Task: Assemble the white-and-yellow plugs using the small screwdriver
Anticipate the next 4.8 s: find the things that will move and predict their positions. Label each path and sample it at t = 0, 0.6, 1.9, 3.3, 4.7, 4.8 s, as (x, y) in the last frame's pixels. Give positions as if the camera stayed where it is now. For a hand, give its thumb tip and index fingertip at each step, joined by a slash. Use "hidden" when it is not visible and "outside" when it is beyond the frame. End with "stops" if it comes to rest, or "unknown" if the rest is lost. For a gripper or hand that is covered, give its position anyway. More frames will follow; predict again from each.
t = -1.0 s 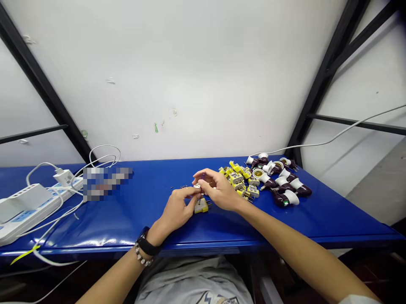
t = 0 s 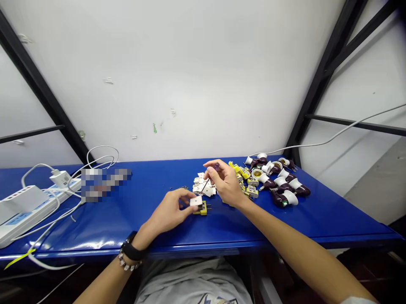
small purple screwdriver: (207, 181) hidden hidden (227, 210) (218, 218) (217, 219)
yellow plug body: (200, 209) (200, 209) (220, 202) (221, 201) (206, 217) (205, 218)
white plug cover: (196, 201) (178, 194) (199, 183) (197, 183) (202, 215) (201, 215)
left hand: (197, 205)/(197, 198) (179, 191)/(178, 195) (197, 181)/(199, 180) (192, 233)/(199, 210) (198, 224)/(202, 218) (198, 222)/(202, 217)
right hand: (207, 167)/(203, 167) (202, 176)/(198, 178) (217, 208)/(219, 197) (223, 207)/(224, 198) (209, 223)/(205, 210) (209, 225)/(204, 211)

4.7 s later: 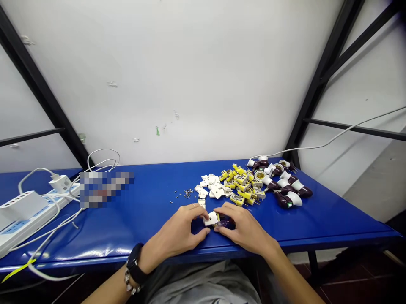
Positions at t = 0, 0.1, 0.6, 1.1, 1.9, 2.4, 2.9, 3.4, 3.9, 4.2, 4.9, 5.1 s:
small purple screwdriver: (225, 221) (224, 222) (223, 224) (223, 227) (219, 217) (230, 209) (232, 201) (233, 206) (234, 206) (234, 207) (221, 198) (218, 199)
yellow plug body: (214, 220) (214, 221) (214, 223) (215, 228) (214, 229) (212, 225) stops
small screw: hidden hidden hidden hidden hidden hidden hidden (194, 212) (204, 208) (205, 210) (210, 220) (209, 220)
left hand: (205, 228)/(210, 221) (206, 225)/(210, 221) (209, 226)/(214, 223) (209, 227)/(214, 224) (212, 227)/(213, 223) (184, 212)/(184, 199) (168, 205)/(167, 212) (194, 206)/(195, 207) (204, 207)/(205, 205) (205, 208)/(205, 205) (205, 223)/(207, 207) (206, 225)/(209, 211)
right hand: (217, 226)/(212, 213) (216, 228)/(211, 214) (217, 229)/(210, 216) (215, 233)/(210, 221) (214, 221)/(212, 221) (218, 209)/(218, 211) (228, 203)/(225, 203) (246, 201)/(239, 201) (249, 204)/(240, 203) (248, 204)/(239, 203) (219, 190)/(215, 194) (216, 191)/(214, 196)

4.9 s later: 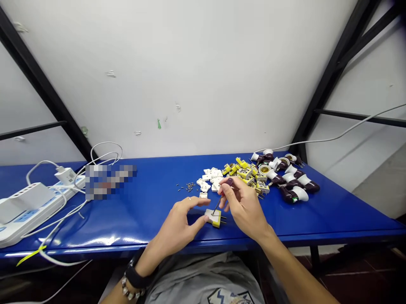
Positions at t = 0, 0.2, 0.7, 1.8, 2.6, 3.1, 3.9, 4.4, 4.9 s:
small purple screwdriver: (225, 193) (222, 194) (216, 192) (215, 193) (214, 195) (215, 193) (213, 195) (255, 176) (255, 176)
yellow plug body: (214, 220) (215, 220) (215, 220) (216, 218) (216, 218) (215, 220) (216, 220) (207, 220) (152, 183)
white plug cover: (211, 216) (211, 216) (212, 218) (213, 215) (213, 215) (212, 217) (213, 218) (204, 218) (149, 181)
left hand: (207, 217)/(210, 201) (209, 218)/(212, 205) (217, 206)/(220, 209) (213, 206)/(215, 213) (211, 208)/(216, 216) (211, 206)/(214, 214) (210, 207)/(214, 215) (199, 224)/(202, 215) (149, 184)/(147, 180)
right hand: (222, 184)/(219, 188) (219, 185)/(217, 190) (208, 193)/(212, 191) (212, 193)/(206, 187) (213, 193)/(208, 189) (211, 191)/(213, 190) (210, 193)/(209, 195) (246, 174)/(248, 166) (245, 175)/(251, 171)

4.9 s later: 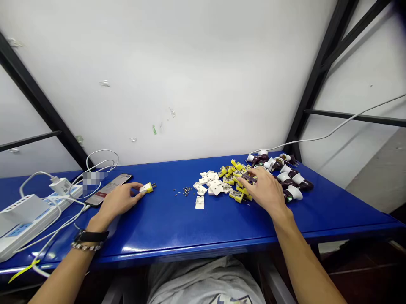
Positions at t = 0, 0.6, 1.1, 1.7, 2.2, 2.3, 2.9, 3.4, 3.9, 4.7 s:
small purple screwdriver: (250, 177) (220, 213) (219, 214) (219, 215) (219, 215) (219, 216) (221, 208) (223, 204) (232, 196) (233, 195)
yellow plug body: (245, 189) (207, 216) stops
white plug cover: (200, 202) (193, 209) (191, 207) (203, 214) stops
left hand: (145, 191)/(144, 187) (198, 210)/(195, 210) (196, 207)/(194, 204) (198, 221)/(201, 212) (199, 223)/(208, 221) (199, 221)/(210, 218) (188, 206)/(196, 195) (186, 199)/(186, 201) (191, 204)/(196, 204) (204, 198)/(204, 196)
right hand: (239, 177)/(246, 172) (213, 223)/(213, 212) (214, 225)/(209, 211) (213, 225)/(208, 212) (213, 226)/(209, 213) (213, 226)/(209, 213) (210, 226)/(211, 201) (210, 216)/(212, 199) (226, 197)/(222, 194) (249, 191)/(249, 190)

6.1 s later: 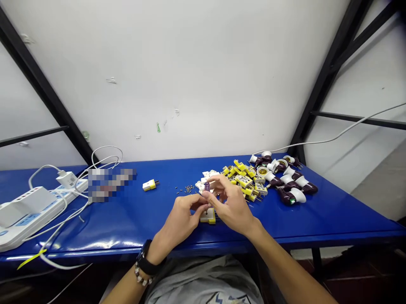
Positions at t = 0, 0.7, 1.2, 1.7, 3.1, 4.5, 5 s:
small purple screwdriver: (207, 192) (209, 195) (208, 193) (208, 195) (262, 179) (227, 219) (225, 217)
yellow plug body: (210, 217) (210, 217) (211, 217) (211, 217) (165, 211) (147, 196) (147, 196)
white plug cover: (207, 215) (207, 214) (208, 214) (207, 215) (162, 209) (144, 195) (144, 195)
yellow plug body: hidden hidden hidden hidden (253, 186) (213, 222) (212, 221)
left hand: (208, 204)/(213, 208) (206, 209)/(213, 213) (208, 209)/(211, 210) (205, 208)/(210, 216) (167, 213)/(167, 207) (203, 207)/(210, 208) (203, 212)/(207, 206)
right hand: (204, 192)/(205, 186) (204, 194)/(204, 194) (206, 191)/(204, 190) (202, 193)/(204, 192) (249, 179)/(253, 173) (220, 228)/(218, 219) (219, 228)/(216, 219)

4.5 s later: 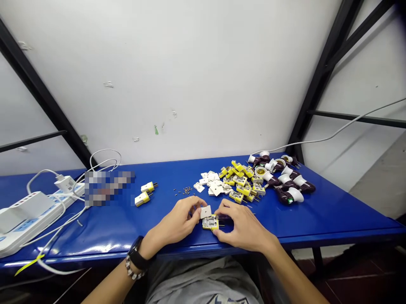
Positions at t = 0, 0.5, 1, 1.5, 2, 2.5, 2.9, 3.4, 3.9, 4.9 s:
small purple screwdriver: (224, 220) (223, 218) (222, 220) (222, 221) (223, 222) (223, 218) (226, 211) (231, 202) (240, 190) (230, 194)
white plug cover: (206, 212) (201, 208) (210, 221) (210, 222) (209, 219) stops
small screw: hidden hidden hidden hidden hidden hidden hidden hidden (194, 204) (200, 197)
left hand: (200, 209)/(207, 209) (200, 214)/(205, 207) (207, 226)/(214, 222) (206, 226)/(213, 223) (207, 227)/(216, 221) (188, 197)/(194, 193) (191, 199)/(192, 203) (189, 202)/(195, 207) (195, 202)/(193, 207) (200, 196)/(197, 195)
right hand: (217, 229)/(215, 220) (216, 229)/(213, 220) (214, 233)/(213, 224) (213, 233)/(211, 222) (213, 231)/(212, 224) (213, 231)/(209, 205) (215, 215)/(215, 197) (227, 201)/(222, 198) (234, 191)/(228, 183) (242, 190)/(233, 190)

